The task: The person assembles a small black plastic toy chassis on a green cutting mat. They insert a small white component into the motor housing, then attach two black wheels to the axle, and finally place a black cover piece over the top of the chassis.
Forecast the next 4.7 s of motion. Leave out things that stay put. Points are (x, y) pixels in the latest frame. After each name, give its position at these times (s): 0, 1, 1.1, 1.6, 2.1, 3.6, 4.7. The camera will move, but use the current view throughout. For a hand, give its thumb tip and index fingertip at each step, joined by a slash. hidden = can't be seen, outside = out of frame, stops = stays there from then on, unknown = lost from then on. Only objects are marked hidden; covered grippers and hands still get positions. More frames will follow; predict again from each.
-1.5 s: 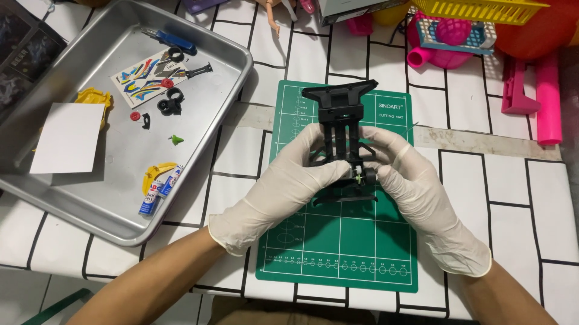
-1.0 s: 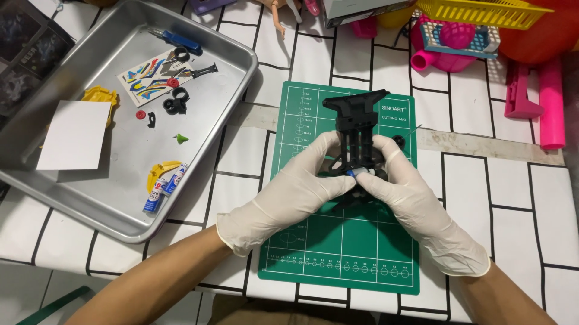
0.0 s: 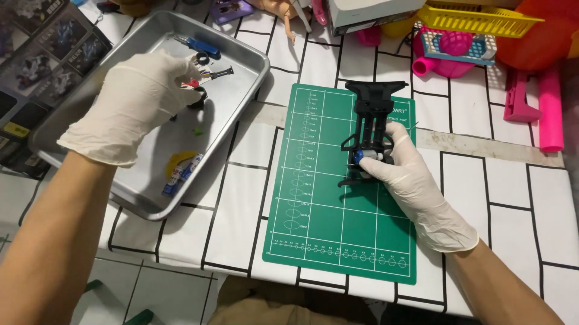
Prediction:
black toy car chassis: (371, 131) (383, 124) (380, 124) (379, 127) (374, 128) (382, 126) (381, 124)
black wheel hub: (198, 105) (335, 150) (334, 154) (338, 155) (338, 157) (343, 157) (343, 155)
left hand: (194, 95)/(192, 86) (339, 163)/(338, 140) (336, 167)/(336, 145) (338, 167)/(341, 145) (341, 168)/(342, 146) (348, 168)/(347, 145) (345, 165)/(347, 142)
right hand: (361, 159)/(367, 127) (366, 149)/(380, 123) (365, 150)/(378, 123) (363, 154)/(376, 126) (361, 154)/(374, 127) (364, 154)/(379, 129) (364, 153)/(379, 128)

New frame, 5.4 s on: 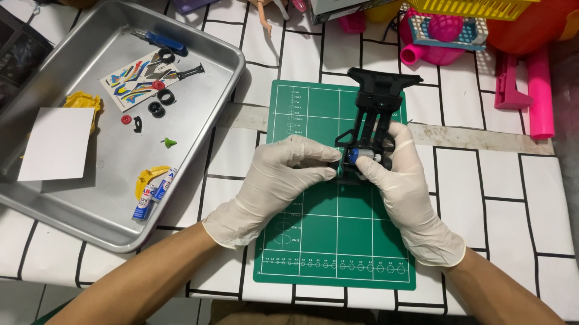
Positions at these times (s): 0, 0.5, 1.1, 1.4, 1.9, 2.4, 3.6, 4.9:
right hand: (357, 156)/(372, 129) (353, 156)/(368, 126) (352, 157)/(367, 128) (354, 154)/(370, 126) (354, 155)/(368, 125) (353, 156)/(368, 127) (352, 160)/(366, 130) (372, 144)/(364, 117)

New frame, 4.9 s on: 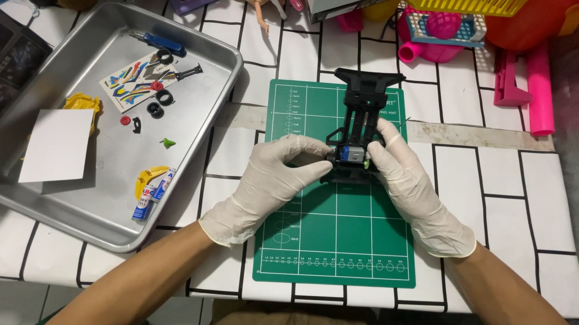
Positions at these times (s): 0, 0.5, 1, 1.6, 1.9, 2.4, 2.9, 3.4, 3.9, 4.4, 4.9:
black toy car chassis: (361, 124) (362, 124) (366, 127) (365, 133) (368, 132) (372, 129) (376, 125) (373, 127) stops
black wheel hub: (331, 158) (331, 159) (339, 168) (338, 171) (340, 169) (342, 166) (346, 161) (344, 163) stops
black rubber tire: (165, 97) (165, 97) (165, 97) (165, 97) (164, 96) (276, 126) (332, 157) (333, 163) stops
left hand: (335, 166)/(330, 148) (336, 167)/(330, 151) (337, 171)/(330, 148) (166, 115)/(143, 99) (167, 104)/(160, 93) (275, 137)/(280, 105) (334, 168)/(337, 140) (336, 175)/(337, 147) (337, 180)/(338, 151) stops
right hand: (370, 142)/(362, 115) (360, 151)/(359, 117) (339, 178)/(362, 128) (341, 177)/(359, 128) (344, 174)/(361, 131) (345, 171)/(364, 123) (339, 170)/(368, 123) (338, 170)/(367, 126) stops

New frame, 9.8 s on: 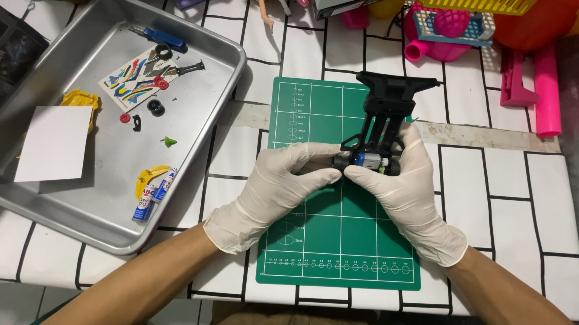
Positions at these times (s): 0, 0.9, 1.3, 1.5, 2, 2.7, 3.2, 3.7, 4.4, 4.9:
black toy car chassis: (383, 127) (377, 128) (377, 128) (377, 127) (379, 124) (377, 132) (377, 133) (384, 128) (378, 139) (376, 142)
black rubber tire: (340, 162) (336, 165) (336, 166) (336, 166) (339, 163) (337, 167) (337, 168) (340, 164) (338, 177) (337, 179)
left hand: (344, 175)/(343, 148) (347, 177)/(340, 149) (342, 176)/(339, 148) (343, 176)/(340, 147) (342, 173)/(339, 147) (337, 179)/(335, 155) (335, 177)/(334, 155) (338, 171)/(337, 149) (335, 180)/(334, 165) (335, 179)/(333, 168)
right hand: (342, 169)/(374, 127) (337, 173)/(365, 133) (337, 173)/(366, 130) (339, 173)/(367, 130) (340, 168)/(365, 128) (339, 170)/(367, 133) (341, 171)/(368, 134) (348, 168)/(376, 132) (341, 180)/(367, 143) (341, 180)/(369, 145)

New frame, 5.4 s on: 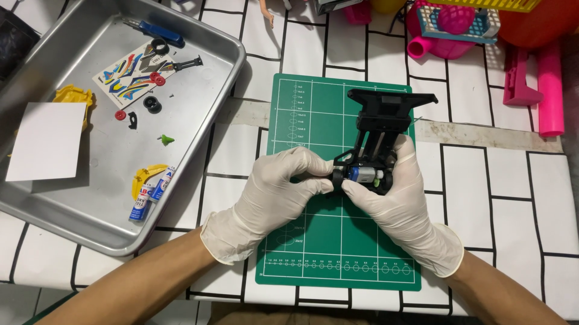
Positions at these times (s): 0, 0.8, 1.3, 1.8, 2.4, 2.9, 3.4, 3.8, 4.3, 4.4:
black toy car chassis: (376, 142) (377, 139) (375, 126) (371, 128) (365, 129) (374, 127) (373, 129) (378, 123) (377, 132) (377, 132)
black rubber tire: (337, 180) (338, 177) (335, 165) (330, 162) (331, 161) (338, 165) (338, 166) (340, 163) (341, 170) (341, 170)
left hand: (334, 182)/(332, 169) (336, 182)/(335, 167) (347, 181)/(342, 144) (337, 178)/(337, 155) (335, 172)/(332, 165) (335, 177)/(335, 155) (336, 175)/(335, 156) (336, 175)/(337, 147) (336, 184)/(337, 163) (336, 183)/(337, 163)
right hand: (339, 179)/(367, 144) (340, 178)/(367, 143) (342, 169)/(363, 132) (345, 175)/(361, 133) (341, 180)/(359, 128) (347, 172)/(369, 128) (346, 171)/(369, 129) (350, 166)/(370, 126) (348, 171)/(369, 127) (347, 172)/(369, 130)

